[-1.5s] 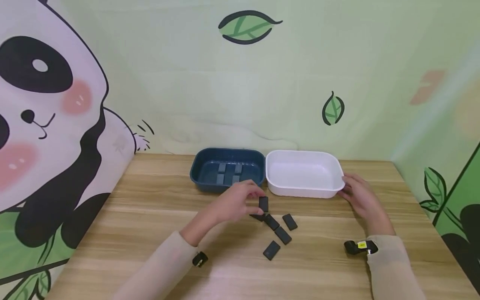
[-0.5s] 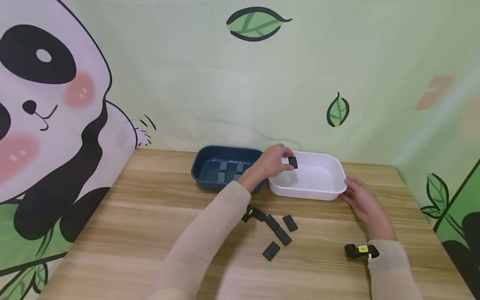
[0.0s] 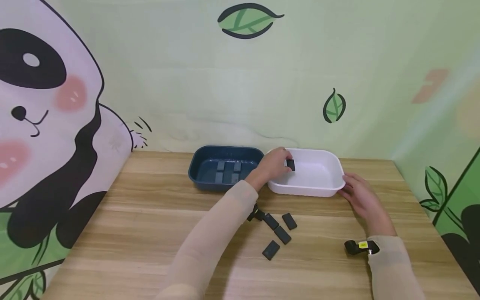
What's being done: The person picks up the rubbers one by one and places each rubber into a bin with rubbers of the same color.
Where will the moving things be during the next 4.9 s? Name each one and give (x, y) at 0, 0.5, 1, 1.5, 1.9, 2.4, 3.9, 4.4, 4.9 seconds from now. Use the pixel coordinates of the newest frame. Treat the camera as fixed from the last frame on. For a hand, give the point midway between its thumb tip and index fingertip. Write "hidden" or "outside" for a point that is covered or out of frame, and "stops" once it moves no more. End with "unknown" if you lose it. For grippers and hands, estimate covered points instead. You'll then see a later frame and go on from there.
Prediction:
black rectangular rubber: (259, 215) (259, 215) (259, 215) (259, 215) (259, 215) (259, 215) (256, 213) (257, 211) (284, 190)
left hand: (285, 164) (288, 163) (287, 166) (285, 167) (287, 163) (279, 162) (254, 208) (254, 206) (278, 188)

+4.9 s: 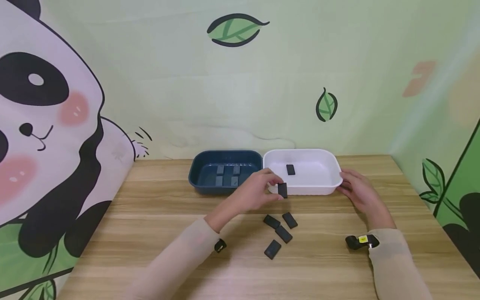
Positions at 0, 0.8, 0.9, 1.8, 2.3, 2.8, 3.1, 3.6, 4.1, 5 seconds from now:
black rectangular rubber: (282, 190) (300, 161) (300, 161) (300, 170) stops
left hand: (277, 188) (293, 160) (294, 160) (294, 167) (294, 167) (293, 168) (293, 167) (297, 161) (286, 190) (269, 218)

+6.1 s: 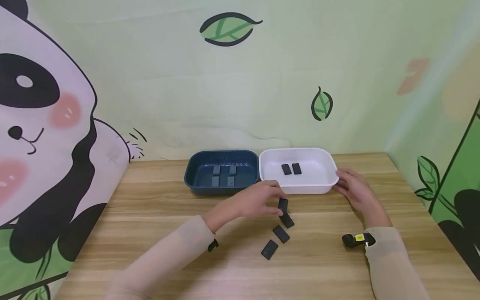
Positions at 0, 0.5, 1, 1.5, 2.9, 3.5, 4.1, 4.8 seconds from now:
black rectangular rubber: (283, 205) (303, 173) (304, 159) (305, 166) stops
left hand: (278, 202) (297, 172) (299, 157) (298, 163) (299, 166) (298, 165) (298, 166) (301, 163)

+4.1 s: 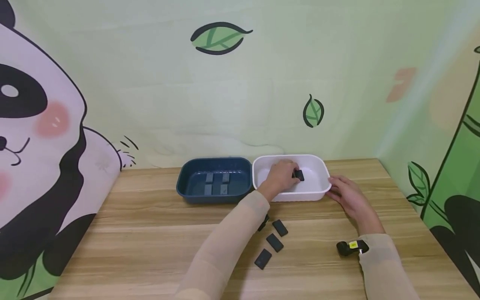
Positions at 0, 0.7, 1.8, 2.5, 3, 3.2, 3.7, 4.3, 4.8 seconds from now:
black rectangular rubber: (280, 227) (280, 227) (280, 227) (281, 228) (286, 223) (287, 205) (283, 179) (282, 185) (282, 185)
left hand: (292, 173) (294, 169) (272, 220) (276, 223) (281, 217) (281, 202) (277, 178) (277, 184) (277, 184)

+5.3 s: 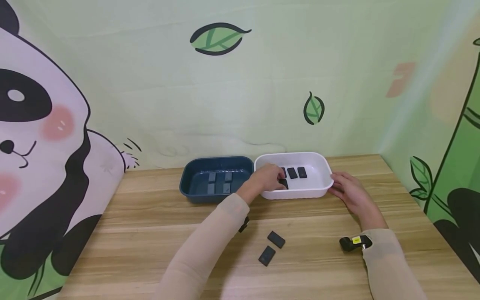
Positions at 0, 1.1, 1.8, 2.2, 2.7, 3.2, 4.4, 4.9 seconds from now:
black rectangular rubber: (276, 239) (276, 239) (276, 239) (276, 239) (277, 235) (276, 236) (293, 202) (293, 175)
left hand: (278, 181) (280, 178) (286, 197) (272, 231) (272, 231) (272, 230) (285, 199) (287, 173)

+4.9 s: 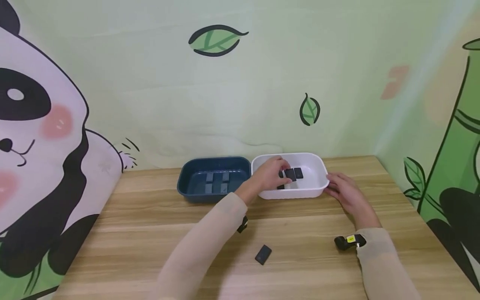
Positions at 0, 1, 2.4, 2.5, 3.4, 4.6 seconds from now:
left hand: (284, 173) (285, 181) (285, 181) (285, 180) (280, 173) (261, 247)

